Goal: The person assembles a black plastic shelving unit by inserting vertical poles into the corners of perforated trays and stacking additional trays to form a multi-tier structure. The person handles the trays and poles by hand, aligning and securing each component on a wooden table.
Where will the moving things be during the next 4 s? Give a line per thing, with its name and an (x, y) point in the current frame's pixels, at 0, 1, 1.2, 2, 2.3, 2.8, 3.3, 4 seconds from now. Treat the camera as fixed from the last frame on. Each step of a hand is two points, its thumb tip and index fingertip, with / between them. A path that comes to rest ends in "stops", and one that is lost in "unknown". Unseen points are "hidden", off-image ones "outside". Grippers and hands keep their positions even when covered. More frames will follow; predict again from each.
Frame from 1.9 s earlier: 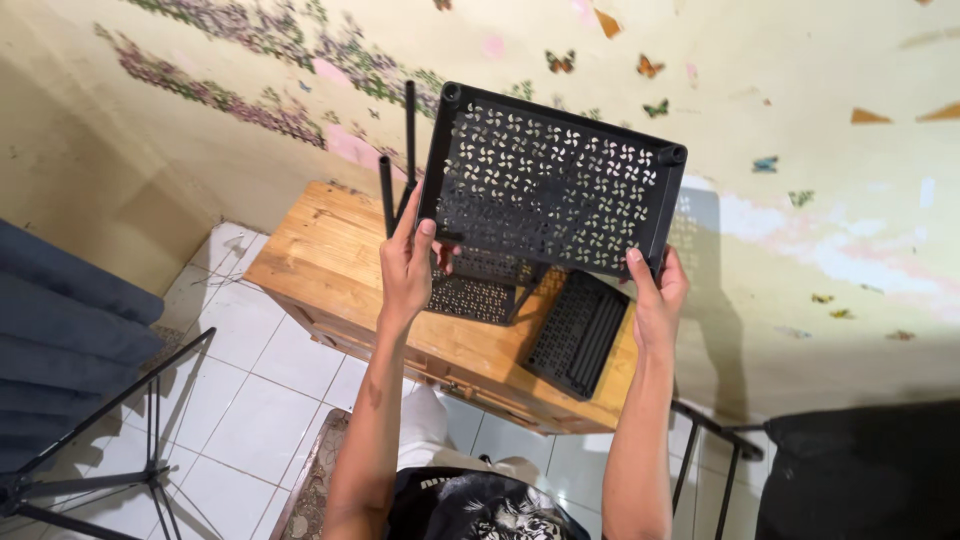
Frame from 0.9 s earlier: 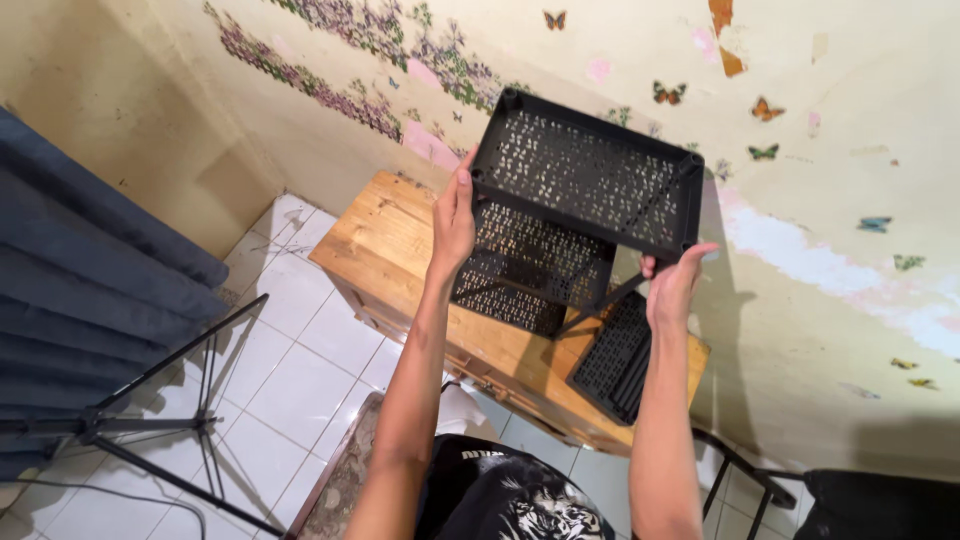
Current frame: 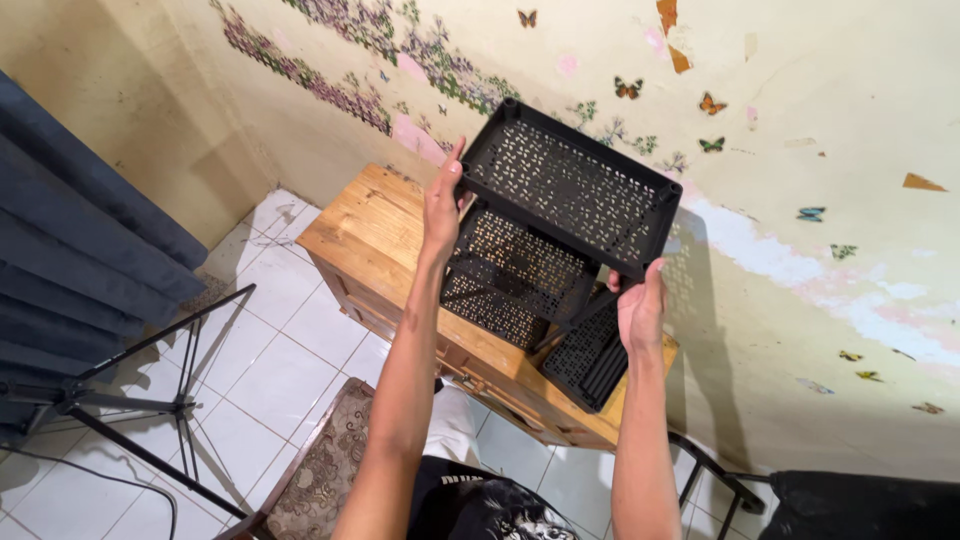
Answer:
left hand: (454, 165)/(464, 145) (458, 168)/(475, 162) (455, 173)/(471, 168) (621, 266)/(631, 246) (619, 260)/(622, 252) (618, 255)/(617, 251) (617, 253)/(615, 248) (608, 259)/(611, 254)
right hand: (660, 261)/(629, 255) (648, 264)/(648, 251) (642, 265)/(647, 251) (662, 271)/(635, 260) (653, 277)/(627, 270) (652, 272)/(622, 265) (639, 277)/(620, 271) (660, 263)/(625, 247)

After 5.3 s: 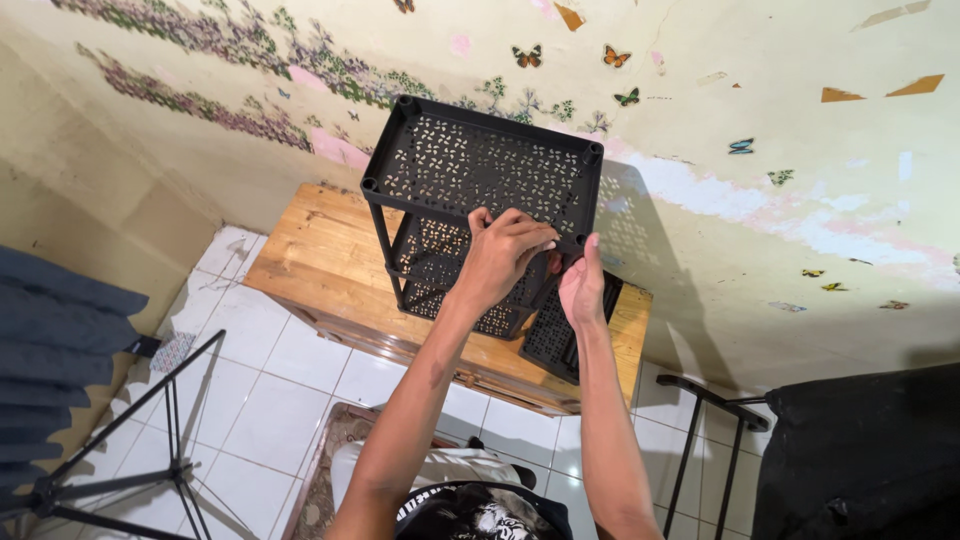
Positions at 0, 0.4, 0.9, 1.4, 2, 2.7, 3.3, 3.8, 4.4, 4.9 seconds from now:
black perforated plastic tray: (485, 171) (494, 178) (493, 176) (496, 176) (486, 174) (483, 179) (485, 184) (488, 185) (488, 192) (470, 173)
left hand: (542, 247)/(551, 237) (555, 252)/(561, 248) (559, 253)/(564, 248) (563, 250)/(567, 245) (554, 247)/(554, 242) (411, 205)/(385, 189) (380, 196)/(395, 234) (386, 197)/(397, 234) (481, 260)/(468, 261) (504, 258)/(499, 247)
right hand: (597, 238)/(563, 236) (600, 237)/(577, 238) (598, 238)/(579, 241) (597, 238)/(579, 240) (574, 228)/(562, 231) (577, 216)/(614, 205) (421, 196)/(438, 176) (420, 197)/(435, 180) (594, 230)/(581, 222) (540, 250)/(520, 247)

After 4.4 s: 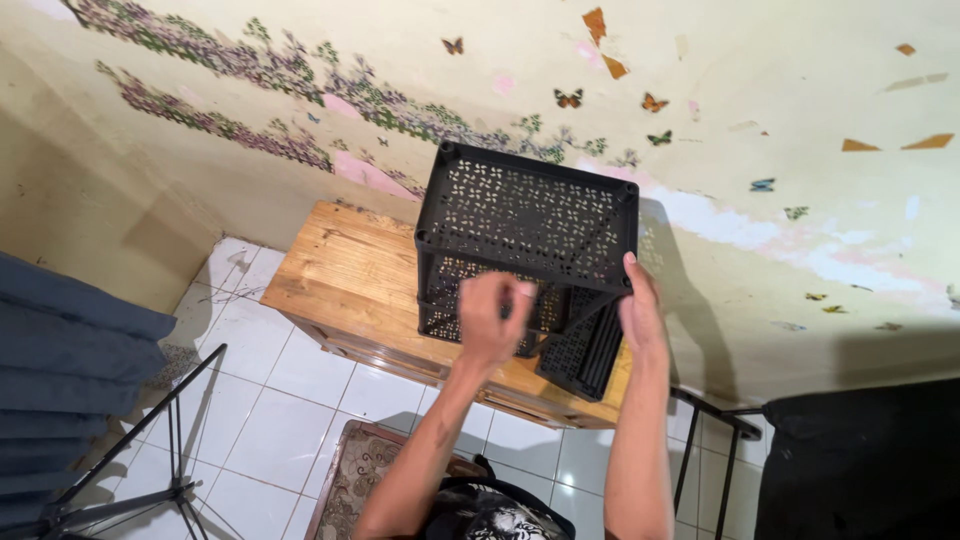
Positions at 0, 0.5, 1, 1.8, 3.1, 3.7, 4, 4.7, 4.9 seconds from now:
black perforated plastic tray: (528, 216) (517, 199) (463, 205) (469, 198) (477, 195) stops
black two-tier rack with upright poles: (494, 299) (476, 283) (439, 295) (464, 302) (463, 299) (475, 304) (468, 304) stops
left hand: (532, 284)/(517, 283) (552, 282)/(543, 270) (434, 277)/(433, 251) (416, 267)/(423, 228) (502, 277)/(499, 257) (424, 269)/(413, 255) (425, 257)/(433, 292) (427, 262)/(428, 292) (428, 259)/(434, 283)
right hand: (632, 257)/(616, 247) (579, 273)/(557, 269) (567, 268)/(567, 283) (550, 265)/(528, 280) (539, 264)/(513, 268) (548, 270)/(541, 301) (561, 267)/(525, 300) (538, 267)/(536, 295) (534, 267)/(531, 267)

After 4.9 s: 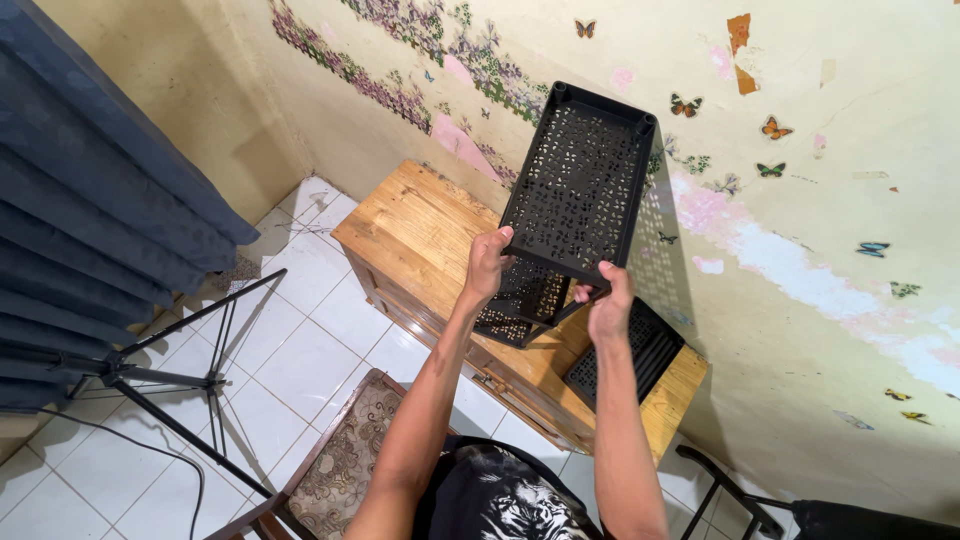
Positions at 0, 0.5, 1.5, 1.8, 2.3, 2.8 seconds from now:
left hand: (507, 225)/(503, 251) (505, 232)/(514, 212) (547, 191)/(545, 163) (549, 193)/(546, 171) (564, 177)/(560, 160) (563, 216)/(556, 205)
right hand: (605, 264)/(600, 266) (582, 211)/(595, 192) (561, 209)/(572, 191) (597, 187)/(601, 188) (585, 210)/(590, 208) (589, 207)/(591, 207)

